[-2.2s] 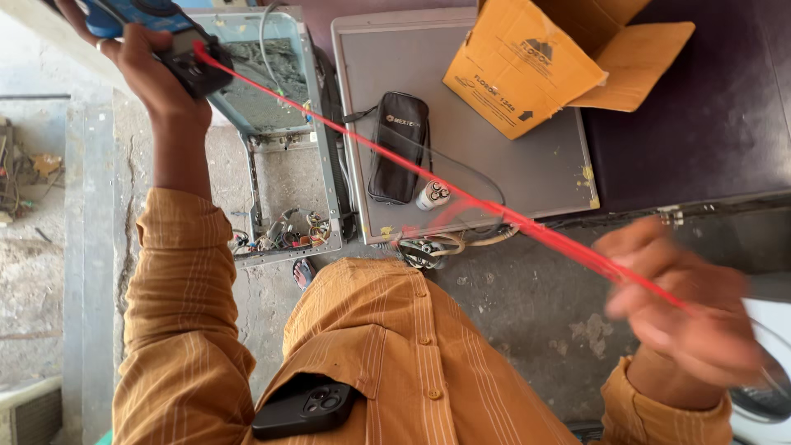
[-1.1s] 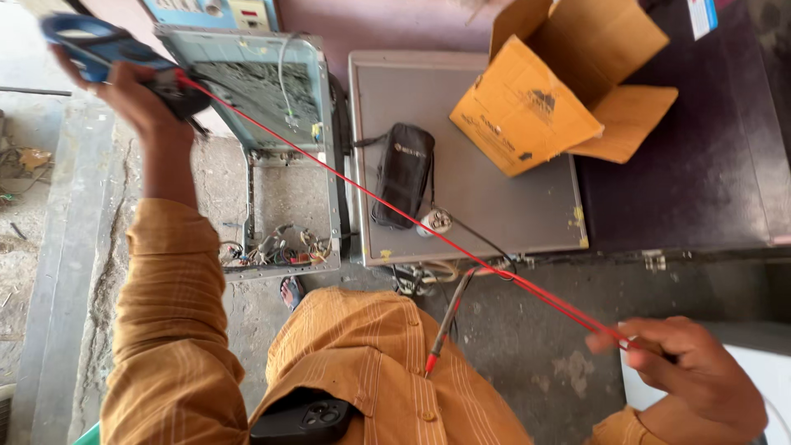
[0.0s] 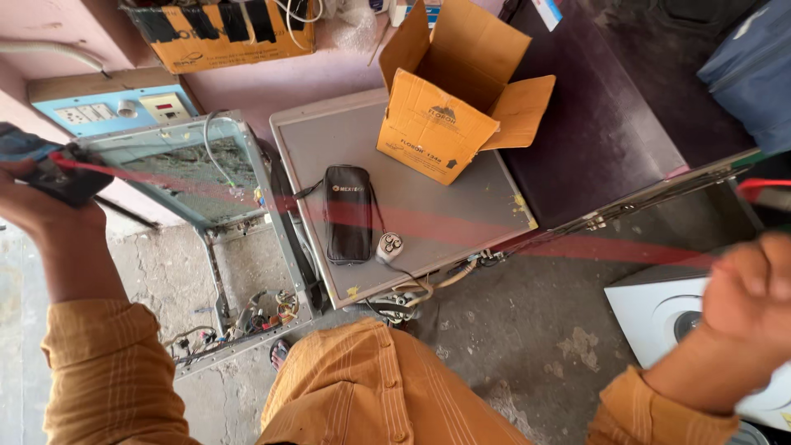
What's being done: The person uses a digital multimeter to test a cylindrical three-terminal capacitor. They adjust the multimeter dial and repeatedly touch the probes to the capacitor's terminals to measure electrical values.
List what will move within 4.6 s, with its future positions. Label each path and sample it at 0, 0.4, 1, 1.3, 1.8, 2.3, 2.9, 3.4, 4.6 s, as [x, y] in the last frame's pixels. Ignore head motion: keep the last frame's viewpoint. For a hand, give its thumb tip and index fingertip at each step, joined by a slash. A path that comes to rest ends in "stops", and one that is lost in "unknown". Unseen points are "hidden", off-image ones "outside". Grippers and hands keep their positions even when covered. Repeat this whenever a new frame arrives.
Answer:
blue and black clamp multimeter: [35, 158] [3, 129] [324, 157] [57, 129] hidden hidden [428, 203] stops
red test probe with lead: hidden hidden hidden hidden hidden hidden [617, 255] [565, 214] [455, 192]
black test probe with lead: hidden hidden hidden hidden hidden hidden [623, 254] hidden [462, 186]
left hand: [16, 147]/[29, 123] [16, 184]/[21, 132] [321, 207]/[228, 149] outside outside unknown
right hand: outside [648, 274]/[642, 276] [382, 307]/[384, 248] [443, 321]/[443, 311] [477, 298]/[471, 287] [656, 346]/[638, 360] [643, 265]/[647, 262] [581, 226]/[590, 224] [472, 187]/[475, 185]

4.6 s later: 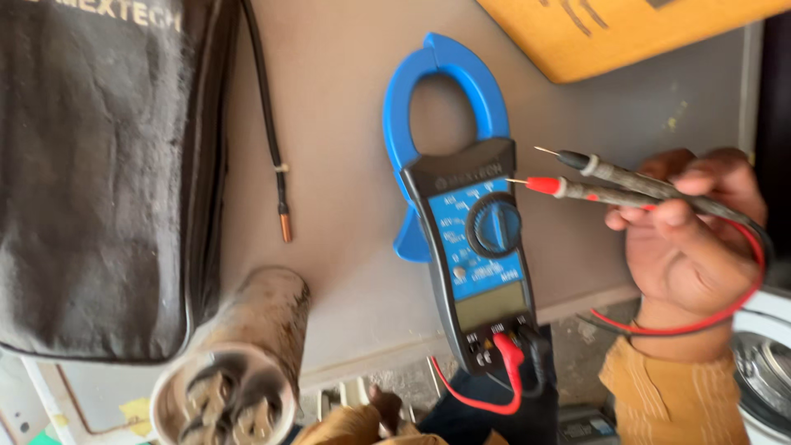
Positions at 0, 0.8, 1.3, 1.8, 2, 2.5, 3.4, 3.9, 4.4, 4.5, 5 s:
red test probe with lead: [591, 193] [685, 230] [691, 250] [698, 270] [700, 278] outside [727, 243] [742, 249] [741, 247] [746, 253] [732, 245]
black test probe with lead: [630, 180] [729, 229] [741, 253] [754, 279] [760, 289] outside [786, 249] outside outside outside outside
left hand: [393, 378]/[388, 349] [424, 364]/[418, 335] [434, 406]/[430, 375] outside/[455, 422] outside outside [588, 407]/[566, 394] outside outside [559, 443]/[607, 443] [513, 402]/[608, 409]
right hand: [672, 204]/[688, 201] outside/[787, 224] unknown

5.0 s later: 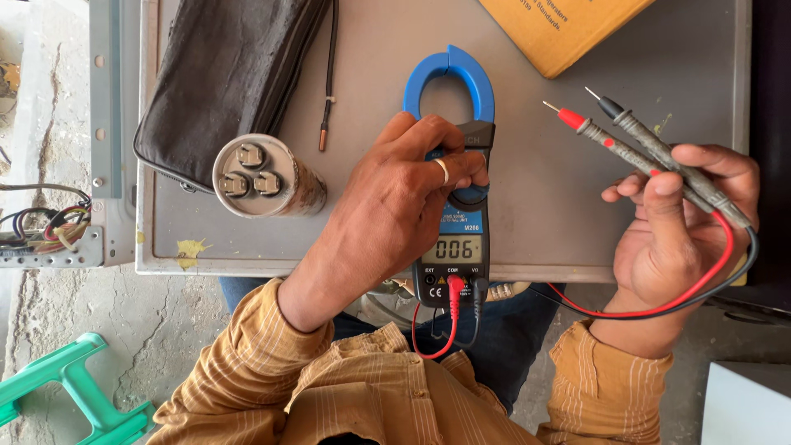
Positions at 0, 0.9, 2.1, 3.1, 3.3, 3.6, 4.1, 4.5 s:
red test probe with lead: [624, 152] [625, 148] [612, 157] [411, 393] [385, 393] [374, 408] [312, 405] [287, 423]
black test probe with lead: [670, 158] [668, 152] [649, 153] [447, 394] [476, 411] [460, 384] [428, 365] [410, 369]
left hand: [433, 185]/[480, 175] [492, 193]/[459, 187] [493, 187]/[474, 153] [441, 427]/[463, 392] [408, 403]/[433, 359] [386, 408]/[398, 354] [345, 399]/[345, 376] [330, 405]/[322, 382]
right hand: [659, 177]/[677, 173] [663, 167]/[686, 156] [626, 201]/[649, 189] [438, 433]/[448, 431] [458, 431]/[457, 430] [470, 395]/[480, 383] [431, 374]/[447, 369] [412, 375]/[424, 369]

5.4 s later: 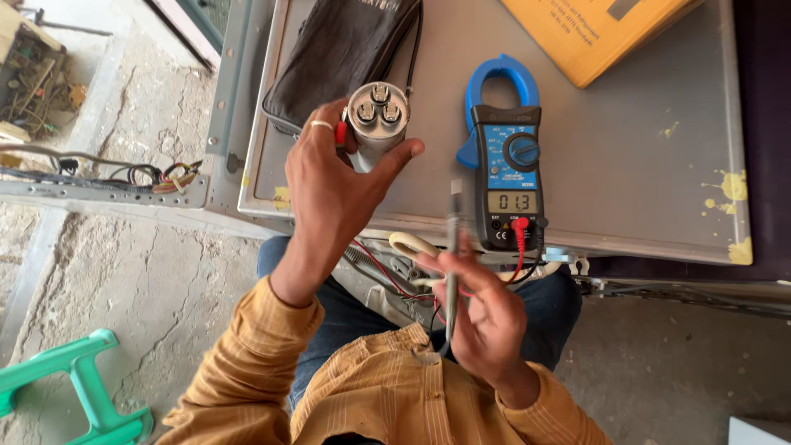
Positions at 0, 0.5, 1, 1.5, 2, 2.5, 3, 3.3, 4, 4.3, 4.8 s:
red test probe with lead: [341, 136] [330, 223] [334, 284] [351, 318] [268, 210] [289, 196] [289, 199] [288, 200] [290, 205] [297, 206] [300, 203]
black test probe with lead: [452, 266] [605, 289] [529, 286] [390, 356] [552, 281] [546, 253] [506, 231] [501, 235] [476, 271] [461, 255] [457, 259]
cylindrical three-terminal capacitor: [377, 121] [405, 174] stops
left hand: [424, 150]/[348, 98] [364, 218]/[326, 141] [338, 292]/[338, 286] [365, 297]/[367, 268] [320, 195]/[306, 179] [339, 191]/[329, 172] [338, 191]/[329, 173] [340, 191]/[329, 173] [342, 194]/[331, 181] [348, 196]/[338, 186] [349, 193]/[340, 182]
right hand: [454, 289]/[453, 258] [596, 300]/[591, 275] [505, 289]/[518, 265] [357, 379]/[362, 374] [546, 280]/[562, 264] [523, 257]/[539, 231] [466, 218]/[486, 200] [460, 218]/[478, 205] [439, 250]/[459, 229] [421, 235]/[443, 216] [420, 233]/[439, 218]

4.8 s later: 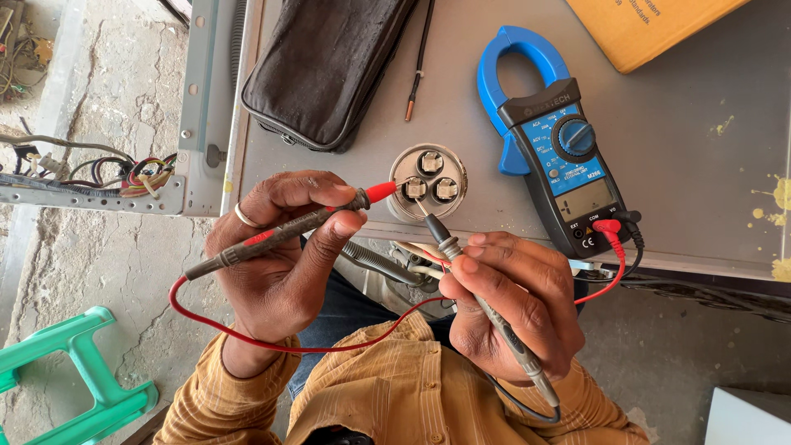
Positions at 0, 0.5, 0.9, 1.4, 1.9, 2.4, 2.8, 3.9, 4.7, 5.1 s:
red test probe with lead: [289, 230] [276, 241] [278, 244] [301, 247] [312, 256] [296, 264] [293, 275] [291, 274] [296, 276] [299, 277]
black test probe with lead: [491, 309] [481, 319] [484, 328] [485, 325] [491, 326] [500, 329] [518, 339] [525, 329] stops
cylindrical three-terminal capacitor: [426, 184] [426, 184] [426, 184] [426, 184] [443, 212] [432, 203] stops
left hand: [352, 215]/[339, 200] [321, 228]/[305, 226] [315, 225]/[305, 216] [341, 234]/[326, 230] [365, 235]/[348, 232] [346, 251]/[330, 232] [352, 262]/[332, 247] [349, 260]/[333, 249] [353, 269]/[339, 253] [358, 269]/[342, 252]
right hand: [442, 267]/[469, 255] [445, 288]/[464, 277] [429, 309]/[472, 286] [433, 299]/[472, 285] [433, 303]/[469, 281] [458, 310]/[476, 290] [482, 319]/[501, 289] [489, 310]/[514, 283] [488, 305]/[511, 280] [490, 301]/[516, 283]

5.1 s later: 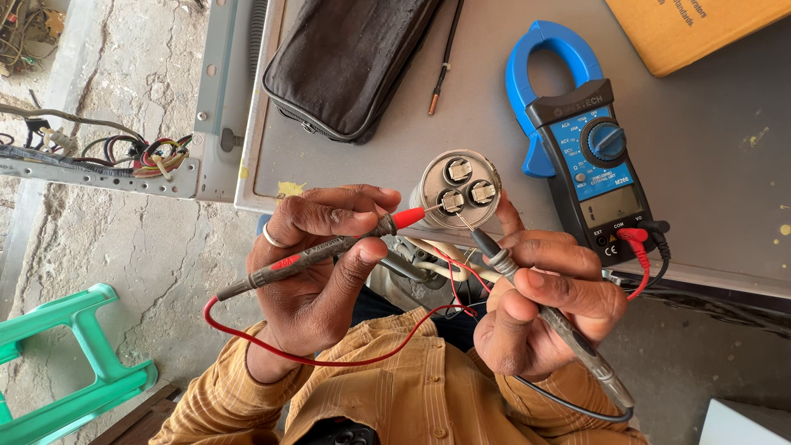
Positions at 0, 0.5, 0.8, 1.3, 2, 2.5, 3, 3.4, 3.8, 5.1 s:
red test probe with lead: [319, 253] [322, 254] [323, 256] [323, 255] [330, 257] [327, 262] [330, 267] [330, 266] [328, 265] [336, 266]
black test probe with lead: [551, 318] [533, 328] [543, 324] [538, 315] [528, 316] [529, 325] [531, 330] [532, 332] [528, 329] [565, 325]
left hand: [379, 249]/[364, 230] [379, 250]/[365, 233] [380, 250]/[366, 233] [381, 250]/[367, 233] [387, 239]/[361, 240] [389, 240]/[365, 235] [390, 247]/[371, 239] [392, 247]/[372, 238] [390, 242]/[370, 237] [399, 252]/[384, 244]
right hand: [515, 289]/[543, 271] [499, 288]/[514, 279] [508, 298]/[528, 280] [502, 292]/[531, 276] [487, 285]/[517, 284] [485, 290]/[520, 289] [488, 295]/[521, 296] [488, 294]/[517, 295] [489, 293]/[519, 294] [522, 293]/[546, 276]

